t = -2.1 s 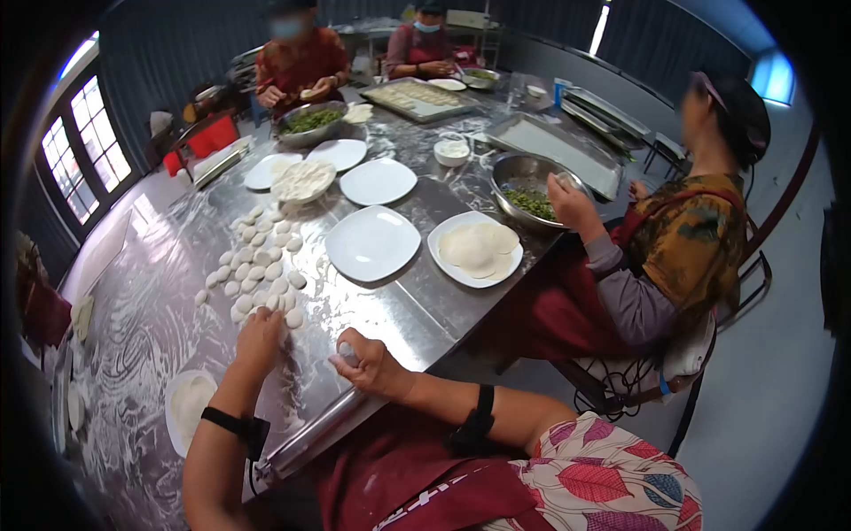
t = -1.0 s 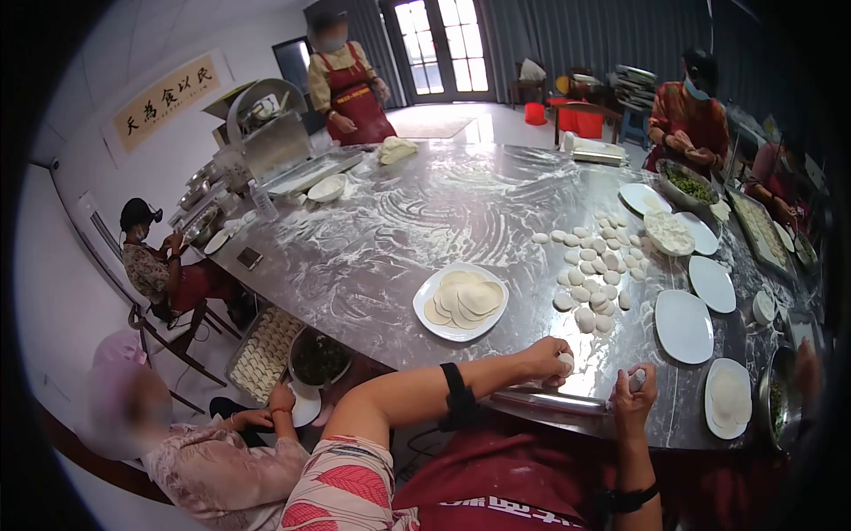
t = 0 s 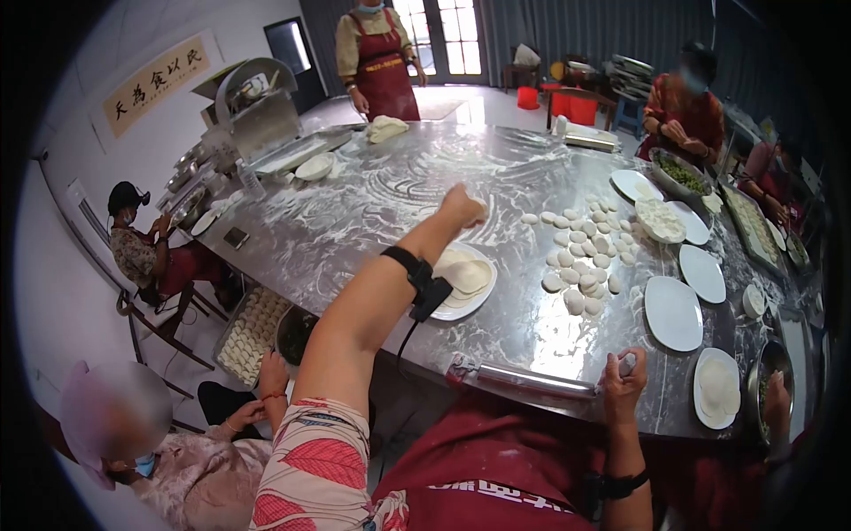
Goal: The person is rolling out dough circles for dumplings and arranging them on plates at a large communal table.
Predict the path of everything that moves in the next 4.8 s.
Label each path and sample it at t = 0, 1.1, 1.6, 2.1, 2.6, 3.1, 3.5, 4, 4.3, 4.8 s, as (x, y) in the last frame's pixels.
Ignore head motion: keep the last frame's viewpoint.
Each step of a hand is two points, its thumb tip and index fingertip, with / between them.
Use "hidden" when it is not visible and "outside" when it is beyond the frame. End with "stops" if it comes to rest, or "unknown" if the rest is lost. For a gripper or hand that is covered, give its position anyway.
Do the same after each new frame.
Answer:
steel dough roller with handle: (543, 382) (555, 384) (559, 383) (558, 386) (559, 386) (553, 384) stops
round piece of dough: (480, 210) (538, 343) (538, 347) (545, 348) (544, 350) stops
left hand: (483, 212)/(466, 192) (541, 348)/(545, 341) (537, 347)/(543, 341) (545, 350)/(546, 340) stops

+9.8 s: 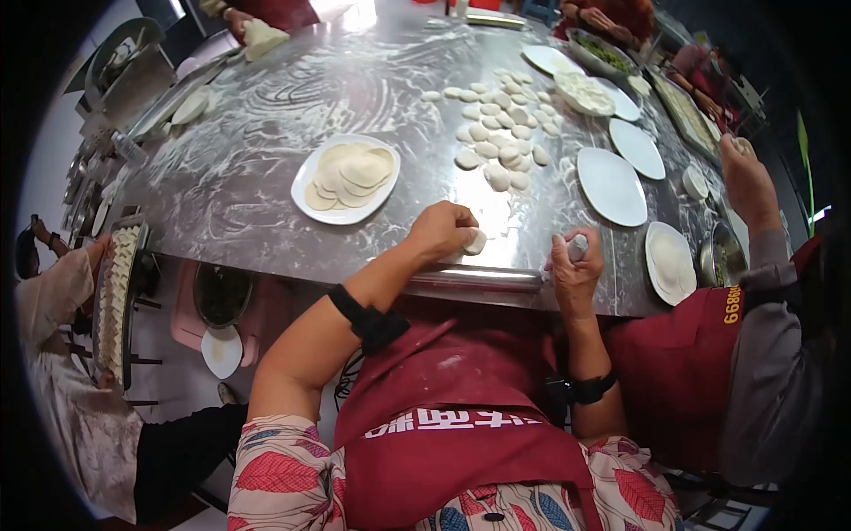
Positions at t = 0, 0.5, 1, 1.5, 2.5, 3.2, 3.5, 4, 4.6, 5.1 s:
steel dough roller with handle: (479, 277) (478, 259) (483, 270) (484, 279) (483, 256) (481, 285) (478, 264) (475, 287) (484, 252) (480, 253)
round piece of dough: (475, 242) (481, 240) (482, 245) (491, 250) (495, 240) (485, 252) (494, 244) (444, 242) (492, 236) (490, 250)
left hand: (468, 234)/(470, 229) (481, 235)/(478, 229) (476, 234)/(477, 227) (477, 241)/(477, 238) (489, 237)/(487, 233) (478, 238)/(478, 235) (489, 244)/(488, 235) (443, 234)/(439, 229) (494, 234)/(485, 232) (496, 236)/(492, 232)
right hand: (558, 238)/(567, 238) (548, 205)/(559, 207) (553, 225)/(563, 225) (552, 236)/(565, 234) (543, 195)/(557, 191) (558, 247)/(568, 245) (551, 211)/(565, 209) (557, 257)/(570, 258) (538, 192)/(553, 187) (540, 191)/(555, 189)

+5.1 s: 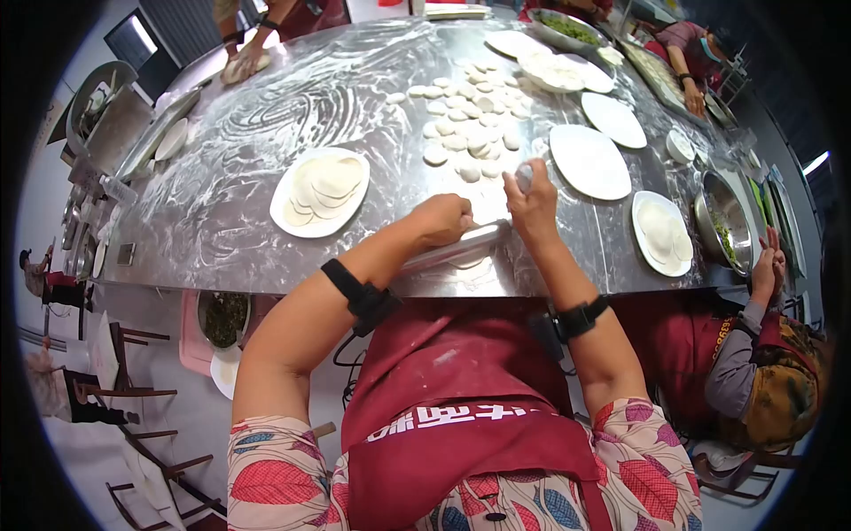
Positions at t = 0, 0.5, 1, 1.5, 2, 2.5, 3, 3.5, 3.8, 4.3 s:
steel dough roller with handle: (455, 247) (456, 246) (449, 251) (448, 277) (465, 264) (462, 252) (469, 242) (467, 236) (461, 238) (455, 259)
round piece of dough: (468, 243) (472, 242) (466, 235) (342, 187) (316, 186) stops
left hand: (469, 228)/(466, 225) (471, 224)/(466, 223) (461, 229)/(455, 226) (336, 180)/(338, 178) (447, 272)/(441, 251) (456, 267)/(448, 245) (456, 263)/(449, 240) (457, 256)/(448, 234) (452, 259)/(442, 238) (450, 276)/(441, 255)
right hand: (507, 176)/(522, 172) (509, 178)/(525, 172) (511, 178)/(528, 167) (530, 228)/(542, 229) (525, 214)/(538, 212) (586, 111)/(592, 97) (560, 69)/(566, 59) (542, 73)/(542, 70) (532, 75)/(531, 75) (496, 172)/(489, 162)

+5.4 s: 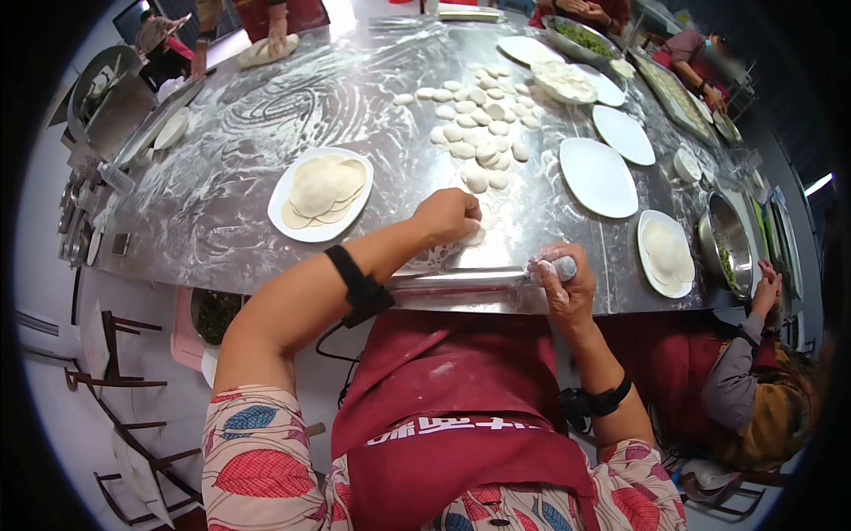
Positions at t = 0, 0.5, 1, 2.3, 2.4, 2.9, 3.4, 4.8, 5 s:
steel dough roller with handle: (465, 281) (462, 281) (465, 267) (465, 290) (460, 288) (460, 267) (463, 262) (452, 261) (460, 289)
round piece of dough: (473, 235) (468, 256) (473, 252) (471, 260) (472, 261) (478, 249) (482, 240) (472, 242) (473, 261)
left hand: (473, 226)/(472, 219) (466, 253)/(466, 244) (470, 247)/(468, 241) (461, 249)/(460, 243) (459, 252)/(458, 247) (468, 247)/(466, 242) (475, 240)/(468, 236) (471, 243)/(462, 239) (465, 251)/(460, 245)
right hand: (541, 264)/(550, 257) (536, 230)/(545, 224) (529, 202)/(542, 198) (536, 246)/(554, 235) (535, 244)/(553, 234) (525, 205)/(541, 196) (523, 201)/(540, 192) (525, 198)/(541, 185) (537, 243)/(554, 236)

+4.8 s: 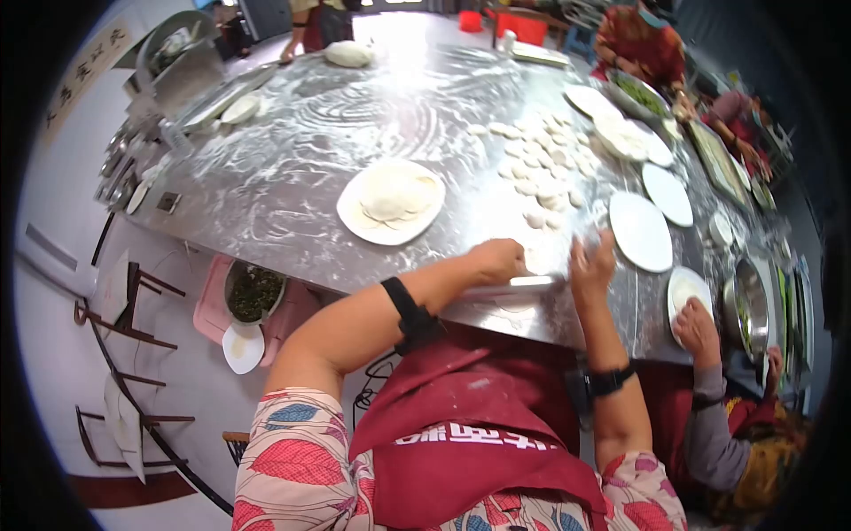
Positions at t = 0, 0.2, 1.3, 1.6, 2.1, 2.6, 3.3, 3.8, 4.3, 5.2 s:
steel dough roller with handle: (505, 285) (509, 312) (511, 312) (511, 311) (513, 315) (514, 302) (512, 312) (517, 293) stops
round piece of dough: (524, 272) (523, 289) (383, 198) stops
round piece of dough: hidden hidden hidden hidden (517, 289) (520, 289) (523, 288) (529, 279) (528, 273) (536, 276)
left hand: (524, 272)/(516, 268) (519, 278)/(514, 273) (543, 215)/(540, 203) (534, 219)/(542, 213) (519, 282)/(521, 277) (516, 286)/(517, 282) (516, 279)/(515, 274) (521, 276)/(516, 272) (527, 267)/(523, 264) (533, 274)/(527, 273)
right hand: (578, 240)/(594, 230) (584, 281)/(599, 277) (581, 284)/(597, 280) (580, 284)/(597, 278) (581, 292)/(598, 288) (582, 262)/(598, 257) (579, 283)/(597, 279) (579, 247)/(595, 242) (570, 234)/(586, 227) (573, 239)/(591, 233)

